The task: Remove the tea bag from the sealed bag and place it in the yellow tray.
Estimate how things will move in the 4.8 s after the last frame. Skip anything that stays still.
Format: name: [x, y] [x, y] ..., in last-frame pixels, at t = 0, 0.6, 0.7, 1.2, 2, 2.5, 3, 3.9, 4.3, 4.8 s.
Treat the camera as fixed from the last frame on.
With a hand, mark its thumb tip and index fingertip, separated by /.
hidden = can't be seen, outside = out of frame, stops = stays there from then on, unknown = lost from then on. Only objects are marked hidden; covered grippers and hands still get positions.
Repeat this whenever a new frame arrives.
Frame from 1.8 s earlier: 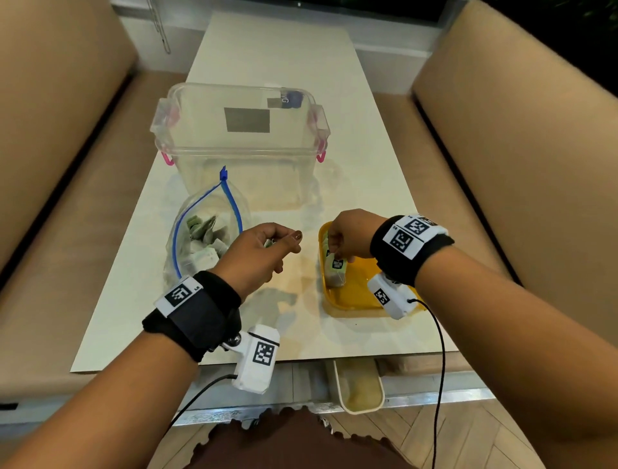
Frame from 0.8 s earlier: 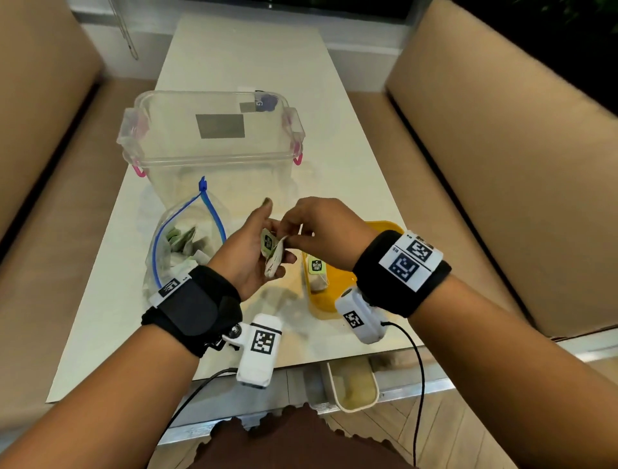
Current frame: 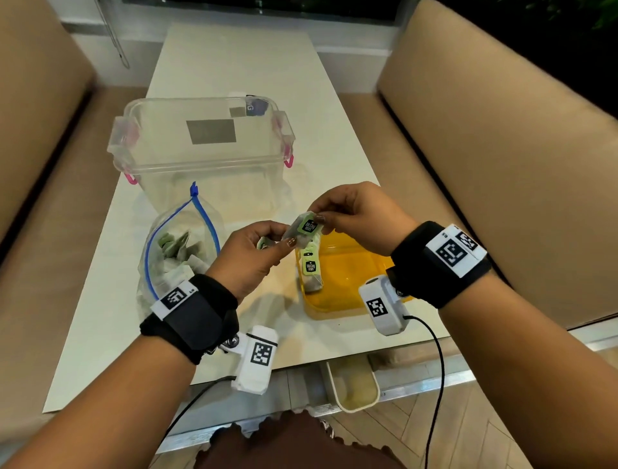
clear zip bag with blue seal: [181, 250] [181, 250] [181, 250] [181, 250] [181, 250] [181, 250] [181, 250] [181, 250] [181, 250] [175, 277]
tea bag with green tag: [303, 229] [310, 236] [311, 240] [318, 285] [314, 283] [314, 283] [314, 283] hidden hidden hidden
tea bag with green tag: [265, 243] [279, 250] [278, 253] [254, 256] [257, 272] [286, 245] [305, 247] [315, 291] stops
left hand: [295, 239]/[297, 234] [309, 250]/[310, 240] [309, 256]/[308, 243] [272, 253]/[273, 237] [228, 216]/[278, 240] [294, 239]/[293, 243] [304, 268]/[296, 257] [302, 279]/[295, 274] [264, 249]/[263, 245] [150, 282]/[148, 235]
right hand: [319, 215]/[309, 215] [316, 215]/[310, 217] [319, 219]/[313, 221] [322, 272]/[321, 269] [289, 244]/[287, 240] [295, 236]/[296, 233] [313, 231]/[310, 233] [319, 276]/[323, 277] [307, 249]/[315, 249] [183, 263]/[179, 258]

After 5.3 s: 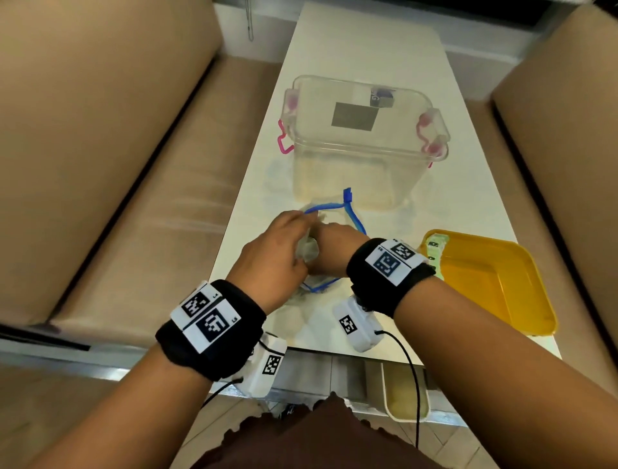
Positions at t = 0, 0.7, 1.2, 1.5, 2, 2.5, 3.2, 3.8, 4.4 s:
clear zip bag with blue seal: [319, 250] [317, 253] [318, 246] [322, 243] [319, 226] stops
tea bag with green tag: hidden hidden hidden hidden hidden [439, 221] [440, 223] [472, 212] [460, 232]
tea bag with green tag: hidden hidden hidden hidden hidden [417, 247] [416, 243] [419, 259] [418, 270]
left hand: [297, 264]/[318, 216] [298, 255]/[317, 210] [300, 247]/[313, 200] [321, 223]/[319, 198] [430, 185]/[424, 192] [416, 206]/[419, 218] [413, 214]/[412, 221] [412, 231]/[435, 234] [431, 240]/[426, 241]
right hand: [300, 261]/[306, 252] [307, 272]/[310, 249] [323, 252]/[326, 236] [355, 228]/[365, 213] [416, 220]/[415, 203] [424, 222]/[417, 220] [442, 227]/[447, 224] [457, 232]/[474, 227] [455, 226]/[456, 215]

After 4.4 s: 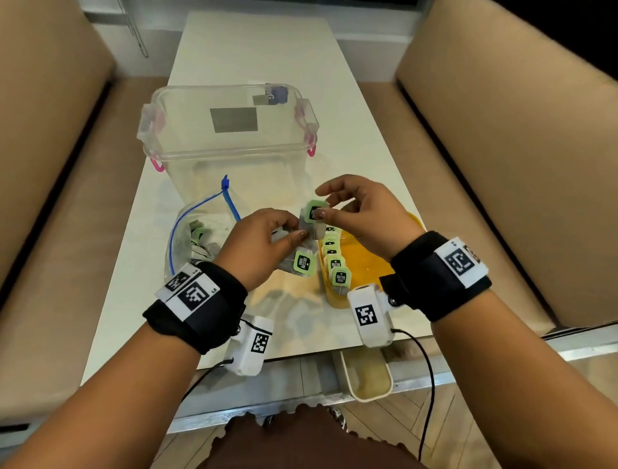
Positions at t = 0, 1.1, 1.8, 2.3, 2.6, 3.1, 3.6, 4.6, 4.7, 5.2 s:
tea bag with green tag: [313, 217] [341, 225] [343, 285] [340, 283] [346, 287] [346, 287] [346, 287] hidden hidden hidden
tea bag with green tag: [298, 261] [318, 267] [295, 267] [296, 267] [302, 257] [331, 231] [326, 233] [348, 288] [350, 287] [343, 285]
left hand: [304, 228]/[302, 231] [321, 235]/[319, 233] [295, 234]/[296, 229] [294, 232]/[297, 229] [292, 225]/[298, 222] [299, 221]/[309, 224] [326, 248]/[318, 250] [329, 264]/[315, 270] [329, 264]/[315, 271] [328, 265]/[320, 272]
right hand: [317, 211]/[319, 199] [349, 222]/[346, 215] [343, 283]/[338, 276] [339, 286]/[334, 273] [334, 240]/[333, 243] [342, 216]/[337, 216] [328, 225]/[329, 220] [348, 289]/[343, 281] [349, 290]/[342, 283] [342, 291]/[338, 284]

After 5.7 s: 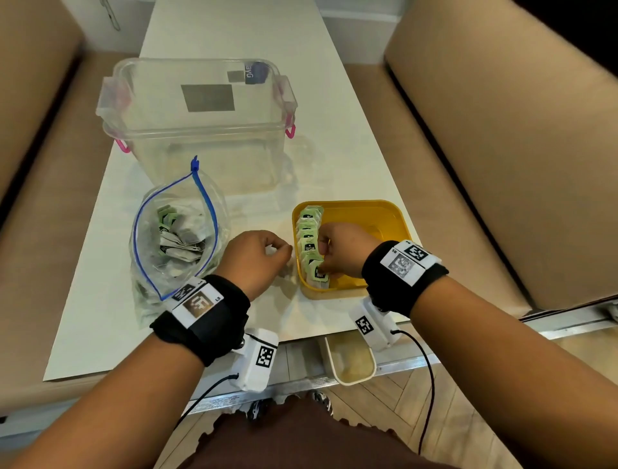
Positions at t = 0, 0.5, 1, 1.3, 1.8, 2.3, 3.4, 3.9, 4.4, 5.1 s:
tea bag with green tag: hidden [285, 220] [306, 210] [312, 214] [318, 208] [321, 211] [331, 221] stops
tea bag with green tag: hidden hidden hidden hidden hidden hidden hidden [268, 233] [282, 229] [314, 213]
left hand: [290, 244]/[291, 253] [268, 206]/[266, 188] [308, 227]/[298, 203] [305, 220]/[307, 217] [308, 215]/[308, 206] [305, 220]/[301, 216] [301, 242]/[292, 240] [245, 183]/[276, 217] [260, 177]/[289, 208] [302, 216]/[302, 221]
right hand: [321, 271]/[322, 254] [295, 216]/[304, 219] [325, 199]/[319, 200] [324, 205]/[322, 204] [335, 195]/[328, 196] [337, 196]/[335, 196] [340, 204]/[340, 200] [301, 226]/[292, 214] [289, 227]/[286, 213] [326, 192]/[321, 194]

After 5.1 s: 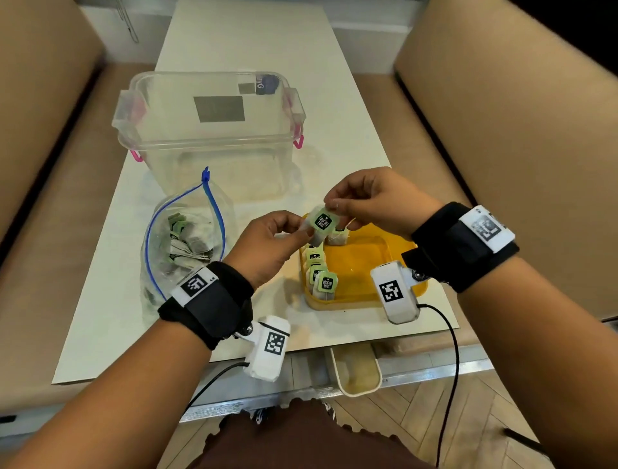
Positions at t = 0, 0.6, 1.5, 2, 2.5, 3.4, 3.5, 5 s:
clear zip bag with blue seal: [186, 240] [186, 240] [186, 240] [186, 240] [186, 240] [186, 240] [186, 240] [167, 259]
tea bag with green tag: [320, 224] [346, 241] [335, 242] [335, 242] [335, 242] hidden hidden hidden
tea bag with green tag: hidden hidden [280, 243] [301, 228] [331, 226] [334, 238] stops
left hand: [308, 227]/[307, 232] [307, 248]/[295, 252] [251, 186]/[296, 214] [289, 202]/[306, 218] [308, 241]/[302, 232] [307, 248]/[297, 237] [294, 239]/[285, 228] [146, 256]/[158, 211]
right hand: [332, 204]/[327, 205] [348, 230]/[347, 226] [306, 235]/[298, 226] [308, 225]/[313, 219] [341, 210]/[334, 210] [340, 218]/[333, 215] [335, 216]/[331, 211] [181, 239]/[186, 247]

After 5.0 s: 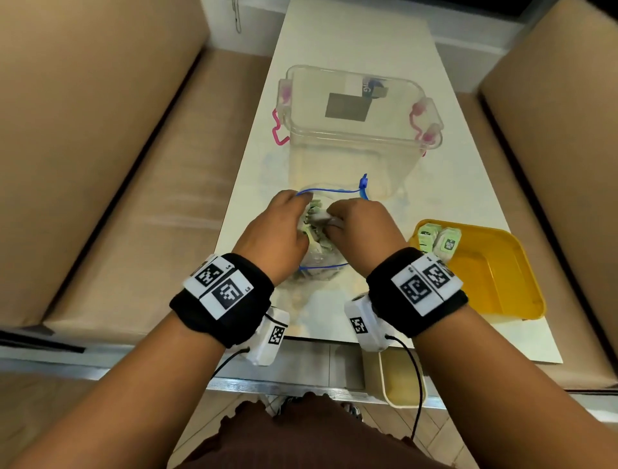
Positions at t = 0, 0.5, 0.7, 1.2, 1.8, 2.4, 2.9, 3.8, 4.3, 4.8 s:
clear zip bag with blue seal: [319, 238] [351, 224] stops
tea bag with green tag: hidden [387, 197] [408, 180] [424, 212] [427, 216] [474, 199] [469, 200] [463, 257] [455, 256] [455, 256]
bunch of tea bags: [317, 220] [379, 208] [397, 190] [414, 226] [413, 228] [418, 215] [416, 211] [410, 227] [409, 237] [434, 234]
left hand: [297, 231]/[310, 193] [332, 168]/[348, 173] [354, 140]/[404, 174] [425, 169]/[440, 198] [415, 194]/[428, 204] [424, 200]/[435, 179] [439, 210]/[438, 211] [427, 219]/[432, 219] [417, 227]/[431, 228] [448, 231]/[445, 200]
right hand: [331, 223]/[334, 230] [394, 188]/[386, 184] [416, 170]/[401, 165] [415, 201]/[417, 204] [429, 218]/[432, 200] [458, 206]/[467, 201] [474, 193]/[474, 189] [463, 247]/[464, 245] [463, 235]/[464, 236] [448, 219]/[445, 217]

